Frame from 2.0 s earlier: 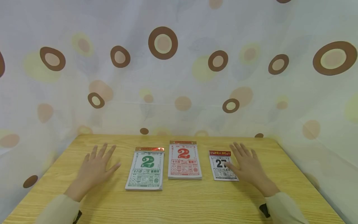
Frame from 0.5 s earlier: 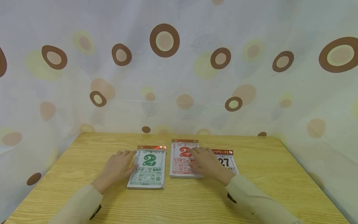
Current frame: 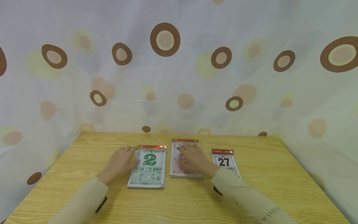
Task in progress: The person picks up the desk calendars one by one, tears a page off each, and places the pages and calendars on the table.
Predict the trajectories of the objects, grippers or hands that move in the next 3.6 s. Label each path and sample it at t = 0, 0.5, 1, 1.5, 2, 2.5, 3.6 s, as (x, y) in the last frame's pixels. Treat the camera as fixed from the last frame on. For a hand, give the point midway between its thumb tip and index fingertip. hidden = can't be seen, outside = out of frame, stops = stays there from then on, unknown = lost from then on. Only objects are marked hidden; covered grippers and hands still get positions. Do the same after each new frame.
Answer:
left hand: (144, 152) (147, 147) (147, 146) (146, 147) (148, 148) (149, 148) (147, 144)
right hand: (181, 153) (174, 149) (170, 146) (166, 147) (166, 149) (165, 149) (165, 145)

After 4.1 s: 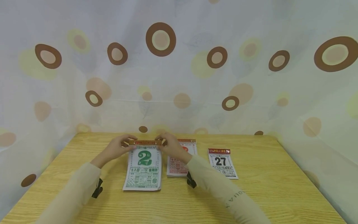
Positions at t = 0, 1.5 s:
green-print tear-off calendar: (144, 165) (147, 147)
left hand: (143, 142) (145, 126)
right hand: (161, 143) (165, 126)

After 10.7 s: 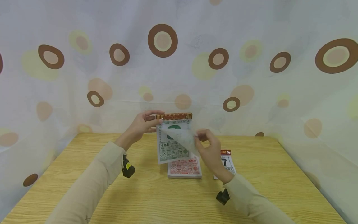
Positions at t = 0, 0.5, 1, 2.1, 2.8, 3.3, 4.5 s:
calendar page with green 2: (181, 136) (182, 135) (183, 135) (185, 136) (185, 136) (187, 137) (190, 138)
right hand: (198, 136) (201, 136) (202, 136) (204, 135) (205, 135) (207, 133) (212, 133)

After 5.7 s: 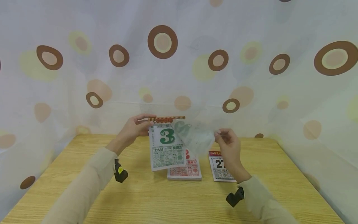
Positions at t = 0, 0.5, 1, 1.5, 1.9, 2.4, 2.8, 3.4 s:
green-print tear-off calendar: (167, 143) (164, 146) (165, 147) (164, 147) (161, 148) (161, 149) (161, 150) (159, 151)
calendar page with green 2: (194, 136) (196, 131) (197, 132) (197, 132) (200, 128) (202, 128) stops
right hand: (218, 133) (223, 131) (223, 130) (223, 129) (228, 128) (229, 127) stops

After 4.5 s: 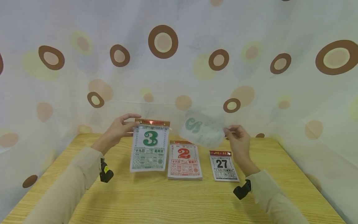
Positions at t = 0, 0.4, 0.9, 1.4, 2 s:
calendar page with green 2: (202, 130) (194, 134) (180, 147) (165, 160) (154, 161)
right hand: (228, 128) (220, 131) (204, 138) (187, 143) (175, 145)

